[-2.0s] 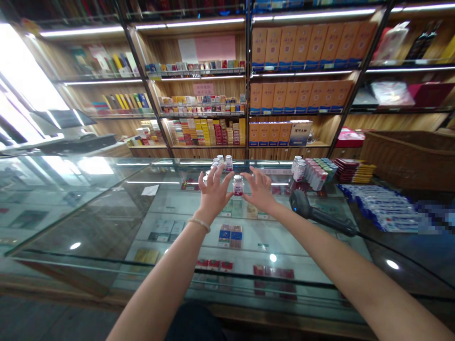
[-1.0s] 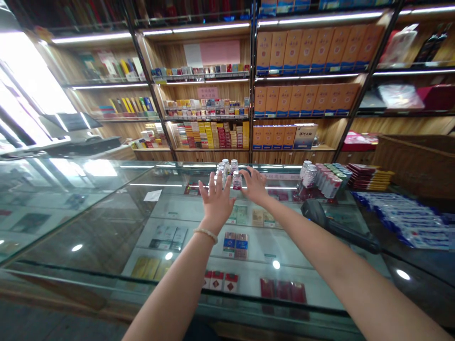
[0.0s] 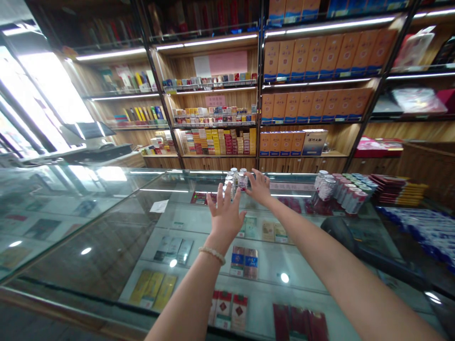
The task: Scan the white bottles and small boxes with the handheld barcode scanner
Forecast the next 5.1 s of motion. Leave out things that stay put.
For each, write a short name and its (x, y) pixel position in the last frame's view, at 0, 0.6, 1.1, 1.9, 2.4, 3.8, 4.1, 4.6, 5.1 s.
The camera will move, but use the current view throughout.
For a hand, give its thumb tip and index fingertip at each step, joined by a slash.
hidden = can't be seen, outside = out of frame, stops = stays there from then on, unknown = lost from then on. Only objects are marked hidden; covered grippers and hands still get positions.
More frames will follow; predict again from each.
left hand: (243, 211)/(239, 189) (242, 210)/(238, 190) (244, 207)/(239, 188) (259, 205)/(255, 184) (292, 200)/(287, 178) (333, 180)/(323, 162) (328, 175)/(320, 160) (324, 180)/(317, 166) (323, 184)/(318, 174)
right hand: (248, 188)/(245, 175) (249, 188)/(245, 175) (246, 190)/(249, 171) (278, 193)/(280, 170) (322, 196)/(320, 175) (355, 185)/(351, 172) (347, 178)/(344, 165) (335, 178)/(331, 163) (334, 180)/(330, 169)

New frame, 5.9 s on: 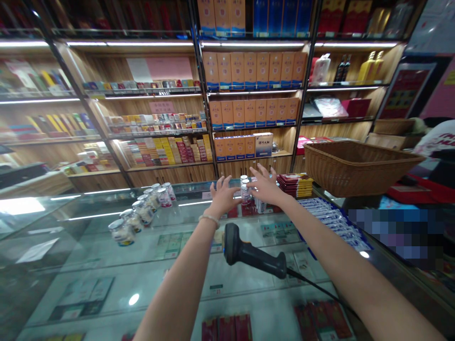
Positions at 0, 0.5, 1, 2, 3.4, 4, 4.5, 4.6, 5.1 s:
white bottle with pink label: (246, 191) (246, 191) (245, 189) (237, 184) (227, 209) (229, 207) (225, 214) (226, 214) (232, 211)
left hand: (241, 201)/(240, 191) (243, 199)/(242, 194) (242, 199)/(241, 197) (234, 184)/(232, 183) (218, 213)/(220, 209) (224, 216)/(221, 212) (220, 216)/(218, 216) (221, 218)/(219, 217) (223, 217)/(222, 212)
right hand: (251, 191)/(247, 189) (249, 192)/(247, 191) (247, 190)/(247, 191) (240, 174)/(242, 173) (228, 227)/(231, 220) (227, 225)/(237, 217) (229, 233)/(232, 202) (232, 234)/(232, 197) (230, 232)/(236, 198)

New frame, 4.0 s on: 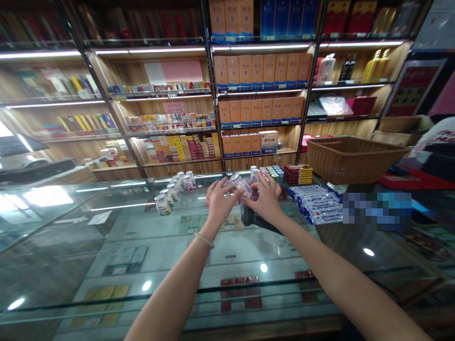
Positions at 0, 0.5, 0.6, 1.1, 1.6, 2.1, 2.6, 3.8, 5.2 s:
white bottle with pink label: (242, 186) (240, 191) (241, 191) (246, 188) (248, 184) (245, 191) (242, 186) (233, 184) (233, 186)
black handheld barcode scanner: (259, 220) (259, 220) (259, 220) (259, 220) (259, 220) (259, 220) (259, 220) (259, 220) (249, 210)
left hand: (240, 190)/(237, 189) (237, 190)/(235, 191) (237, 192)/(235, 192) (239, 190)/(238, 188) (240, 191)/(239, 191) (238, 195)/(236, 196) (240, 198)/(231, 178) (229, 192)/(225, 182) (227, 194)/(224, 185)
right hand: (242, 197)/(250, 192) (244, 203)/(246, 180) (246, 203)/(246, 176) (245, 200)/(250, 176) (244, 196)/(255, 174) (256, 189)/(252, 181) (257, 188)/(255, 181) (245, 231)/(255, 196) (248, 227)/(248, 209)

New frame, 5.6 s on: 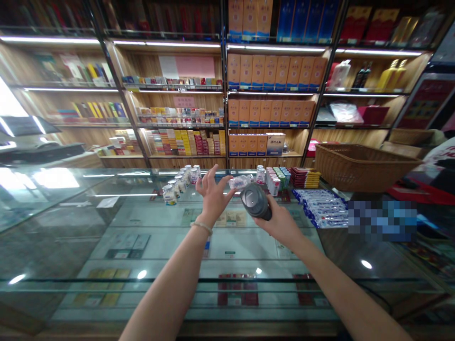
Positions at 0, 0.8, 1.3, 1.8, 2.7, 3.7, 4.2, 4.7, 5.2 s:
white bottle with pink label: (240, 182) (239, 181) (239, 181) (239, 182) (248, 186) (251, 186) (250, 185) (254, 184) (250, 181)
black handheld barcode scanner: (259, 205) (260, 204) (257, 211) (263, 218) stops
left hand: (235, 189)/(231, 179) (232, 188)/(229, 179) (233, 189)/(231, 179) (233, 188)/(231, 179) (242, 192)/(239, 182) (249, 195)/(245, 188) (250, 194)/(242, 187) (254, 194)/(247, 188) (247, 190)/(245, 190)
right hand: (255, 218)/(258, 204) (260, 218)/(262, 204) (258, 223)/(261, 211) (259, 228)/(261, 211) (261, 180)/(260, 186) (262, 181)/(259, 179) (255, 184)/(258, 184) (257, 182)/(259, 181) (254, 192)/(259, 171)

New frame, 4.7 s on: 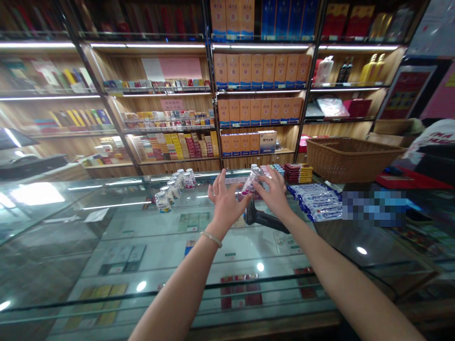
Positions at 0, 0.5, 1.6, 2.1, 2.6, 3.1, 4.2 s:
white bottle with pink label: (250, 184) (245, 181) (214, 186) (193, 193) (191, 202) (192, 206) (187, 199)
left hand: (250, 194)/(242, 189) (243, 191)/(240, 190) (213, 196)/(211, 196) (192, 203)/(191, 203) (191, 211)/(191, 210) (193, 215)/(192, 214) (186, 212)/(175, 192)
right hand: (252, 182)/(254, 181) (250, 192)/(253, 171) (221, 198)/(218, 174) (202, 206)/(198, 183) (205, 205)/(198, 193) (202, 206)/(196, 198) (190, 196)/(192, 192)

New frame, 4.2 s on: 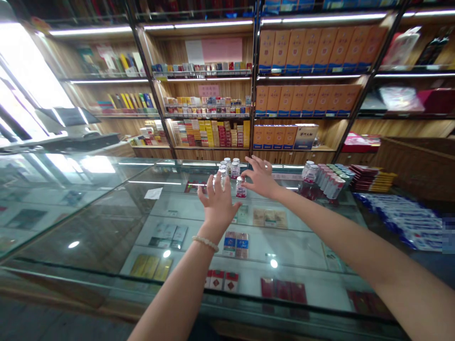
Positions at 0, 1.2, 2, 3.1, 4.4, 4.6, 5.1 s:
white bottle with pink label: (241, 187) (235, 176) (233, 175) (235, 168) stops
left hand: (238, 201)/(229, 177) (238, 206)/(232, 184) (238, 205)/(232, 181) (259, 190)/(254, 171) (309, 153)/(300, 140) stops
right hand: (242, 184)/(243, 180) (239, 185)/(239, 170) (235, 182)/(237, 166) (281, 178)/(279, 159) (331, 158)/(334, 143) (333, 153)/(336, 139) (329, 156)/(332, 143)

